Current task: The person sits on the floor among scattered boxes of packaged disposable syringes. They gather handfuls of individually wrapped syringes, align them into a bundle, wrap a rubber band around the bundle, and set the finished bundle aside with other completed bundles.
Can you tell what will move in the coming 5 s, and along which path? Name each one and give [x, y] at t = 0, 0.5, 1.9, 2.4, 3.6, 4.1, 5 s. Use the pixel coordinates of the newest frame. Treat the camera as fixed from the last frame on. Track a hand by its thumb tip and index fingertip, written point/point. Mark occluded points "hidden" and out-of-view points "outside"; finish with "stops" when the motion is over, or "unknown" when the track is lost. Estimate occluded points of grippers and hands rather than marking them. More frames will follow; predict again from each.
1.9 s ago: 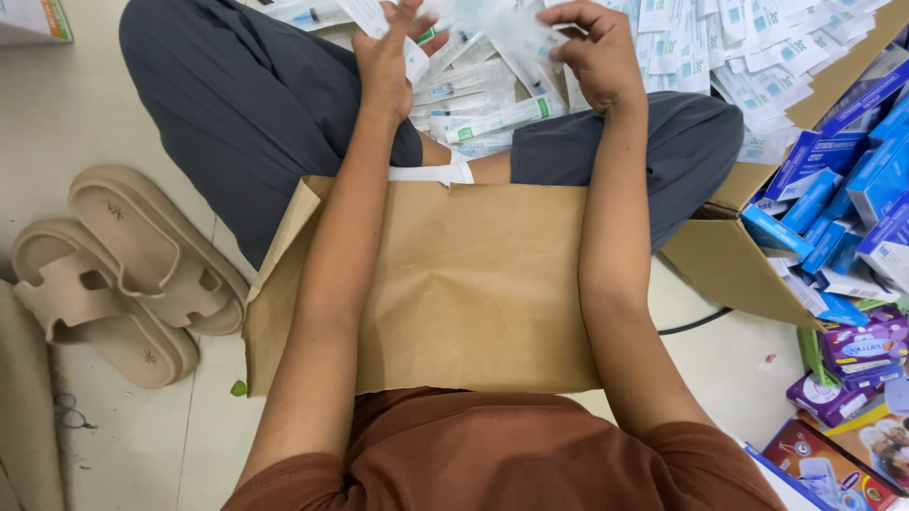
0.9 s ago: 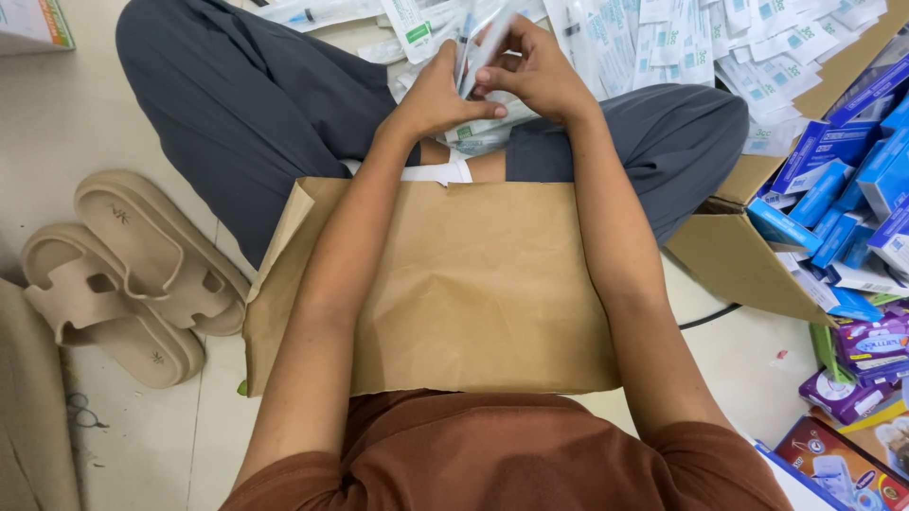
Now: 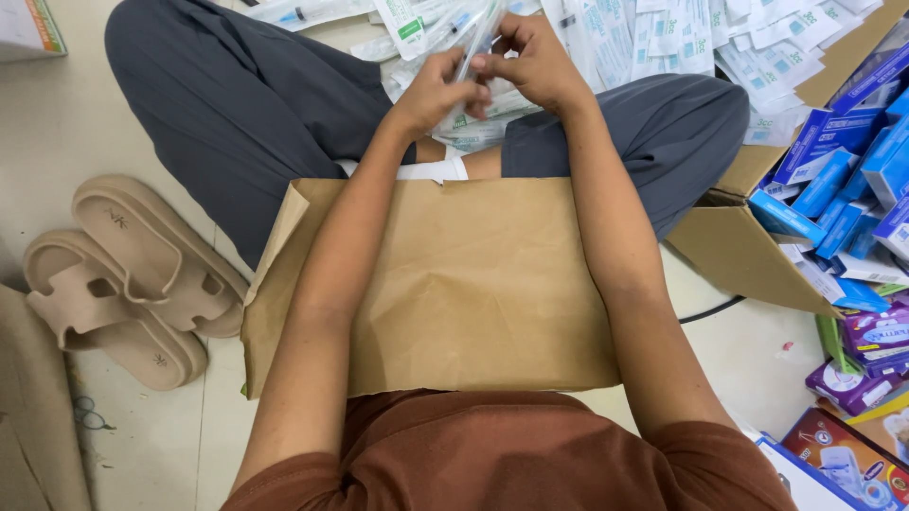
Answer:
bundle of wrapped syringes: [477, 45] [475, 52] [430, 37] [432, 43] [423, 42] [427, 40] [428, 33]
left hand: [490, 92]/[486, 85] [470, 51]/[492, 55] [462, 34]/[451, 61] [468, 47]/[465, 58] [450, 28]/[456, 37] [456, 28]/[460, 36] [459, 25]/[456, 39]
right hand: [473, 64]/[472, 45] [480, 34]/[497, 36] outside [591, 1]/outside unknown

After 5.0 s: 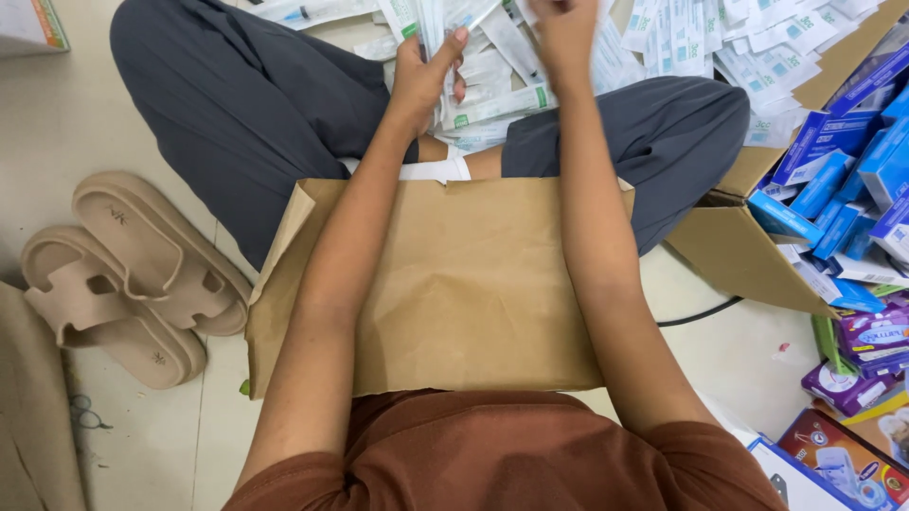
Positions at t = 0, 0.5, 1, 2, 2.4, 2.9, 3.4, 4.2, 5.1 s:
bundle of wrapped syringes: [433, 40] [410, 34] [409, 42] [396, 40] [429, 49] [462, 60] [435, 46] [419, 21] [422, 39]
left hand: [463, 33]/[460, 46] [447, 27]/[433, 54] [440, 23]/[431, 35] [421, 16]/[422, 28] [412, 18]/[450, 44] [473, 42]/[483, 66] [439, 23]/[454, 40] [436, 21]/[446, 23] [431, 23]/[439, 7]
right hand: outside/[537, 5] outside outside [443, 83]/[433, 67] outside [483, 28]/[485, 25] [587, 6]/outside [495, 11]/outside [446, 57]/[452, 47]

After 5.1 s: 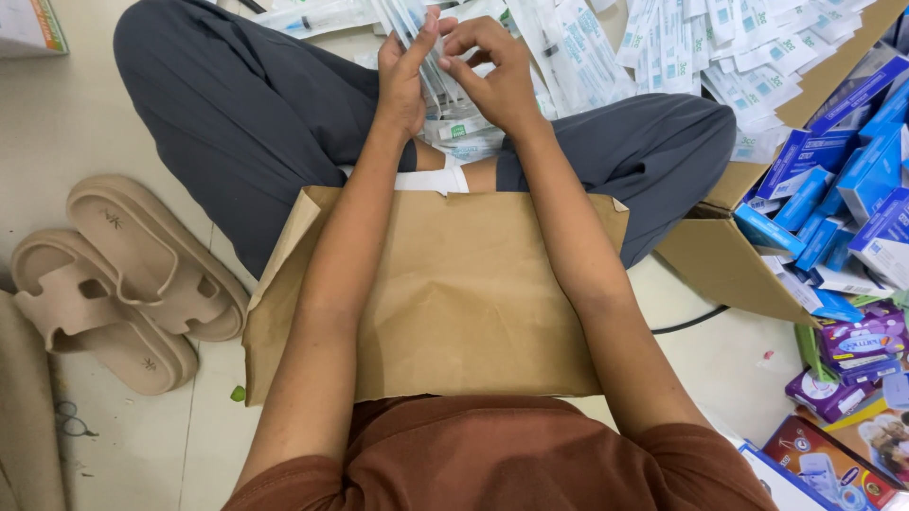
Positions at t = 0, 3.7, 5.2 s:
left hand: [428, 26]/[436, 10] [458, 50]/[446, 33] [442, 64]/[428, 49]
right hand: [444, 61]/[450, 51] [467, 17]/[472, 14] unknown

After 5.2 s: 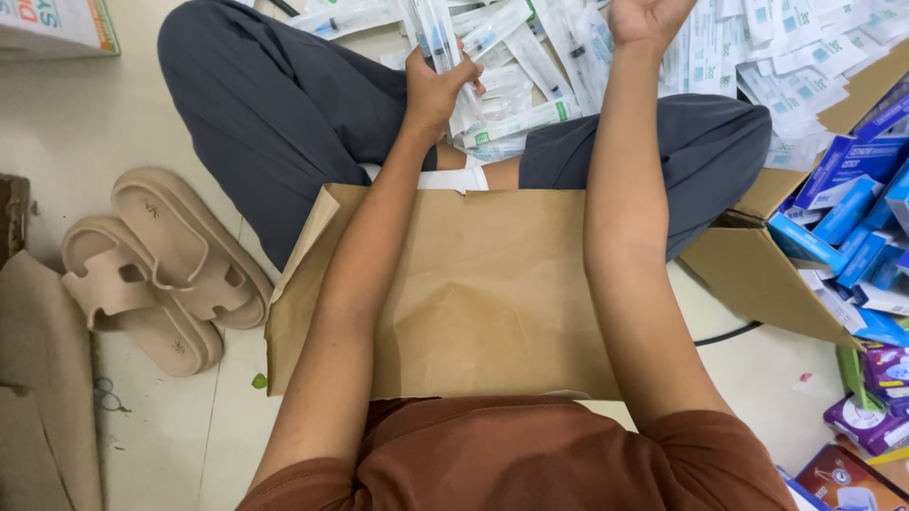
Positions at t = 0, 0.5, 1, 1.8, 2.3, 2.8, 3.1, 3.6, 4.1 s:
left hand: [476, 67]/[464, 51] [480, 66]/[467, 51] [466, 37]/[458, 33] [494, 71]/[484, 48] [476, 67]/[467, 57] [486, 73]/[470, 58] [476, 62]/[463, 53] stops

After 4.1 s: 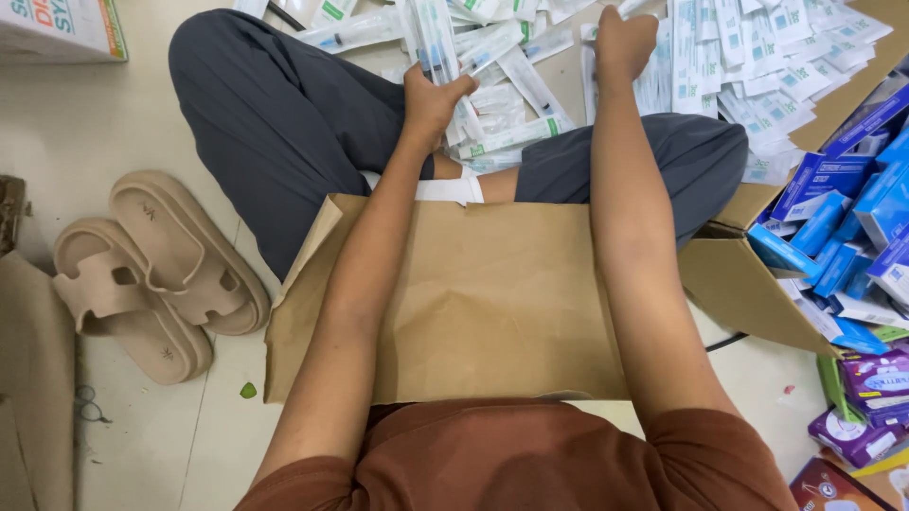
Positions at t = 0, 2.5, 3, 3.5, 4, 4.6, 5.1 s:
bundle of wrapped syringes: [436, 51] [433, 46] [393, 58] [390, 65] [404, 55] [423, 59] [449, 76]
wrapped syringe: hidden hidden [474, 32] [497, 42] [497, 42] [497, 42] hidden
wrapped syringe: hidden hidden hidden hidden hidden [575, 58] [516, 86]
left hand: [472, 82]/[461, 70] [477, 87]/[461, 72] [426, 48]/[419, 45] [431, 57]/[425, 54] [450, 65]/[421, 56] [464, 66]/[449, 56] [481, 76]/[464, 63]
right hand: [608, 15]/[633, 21] outside/[618, 1] [536, 33]/[530, 29] [567, 47]/[569, 43] unknown

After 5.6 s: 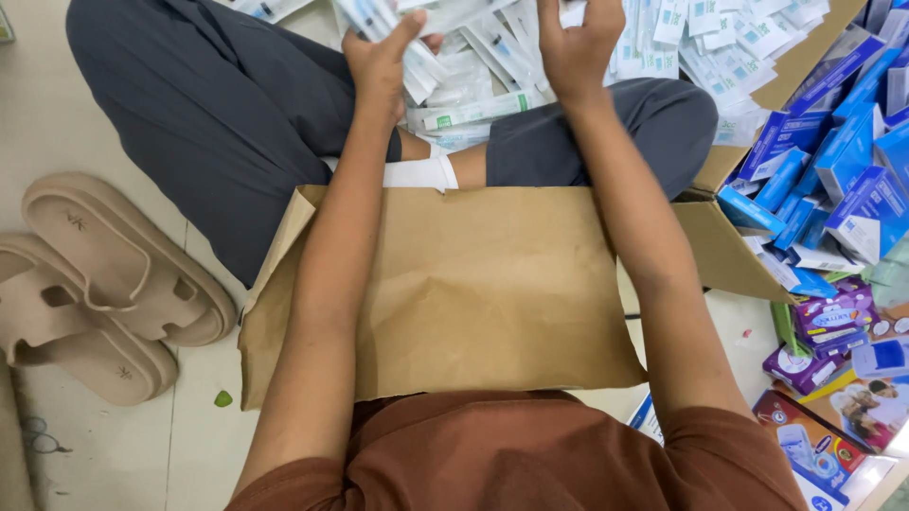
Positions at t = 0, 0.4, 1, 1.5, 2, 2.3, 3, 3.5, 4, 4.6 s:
bundle of wrapped syringes: [386, 28] [412, 34] [431, 47] [445, 59] [451, 66] [448, 66] [433, 65] [425, 69] [438, 76] [427, 75]
wrapped syringe: [488, 30] [502, 25] [483, 47] [488, 56] [502, 63] [494, 60] [490, 70] [487, 79] [488, 62] [490, 76]
left hand: [420, 17]/[405, 11] [446, 32]/[432, 20] [473, 62]/[455, 43] [484, 78]/[463, 39] [488, 102]/[473, 65] [476, 66]/[463, 42] [447, 37]/[428, 20] [426, 28]/[422, 26] [449, 46]/[445, 34] [438, 37]/[437, 37]

